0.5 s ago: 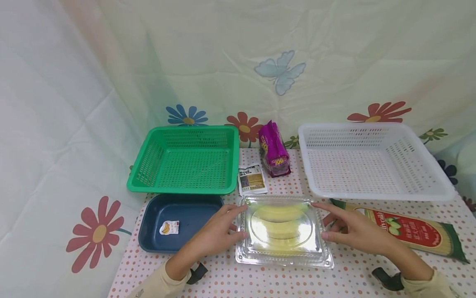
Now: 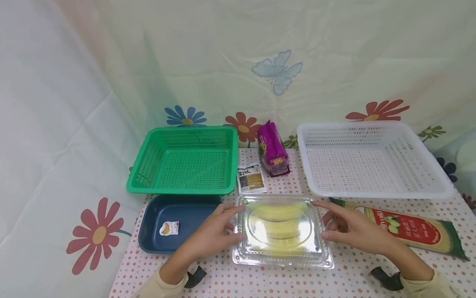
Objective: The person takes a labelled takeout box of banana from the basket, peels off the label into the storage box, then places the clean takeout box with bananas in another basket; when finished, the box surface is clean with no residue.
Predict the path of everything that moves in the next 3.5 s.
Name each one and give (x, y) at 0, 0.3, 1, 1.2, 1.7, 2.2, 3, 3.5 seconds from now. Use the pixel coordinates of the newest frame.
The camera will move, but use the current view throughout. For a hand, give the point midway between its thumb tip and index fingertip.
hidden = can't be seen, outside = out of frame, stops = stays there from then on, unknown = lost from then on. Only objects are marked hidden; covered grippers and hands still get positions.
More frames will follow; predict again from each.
clear plastic takeout box of bananas: (281, 230) (282, 228) (241, 181) (223, 170) (196, 158) (188, 156) (186, 161) (186, 162)
left hand: (256, 220) (253, 218) (208, 177) (192, 165) (169, 153) (165, 150) (169, 156) (169, 155)
right hand: (327, 217) (328, 214) (292, 166) (272, 152) (237, 139) (223, 139) (220, 149) (221, 150)

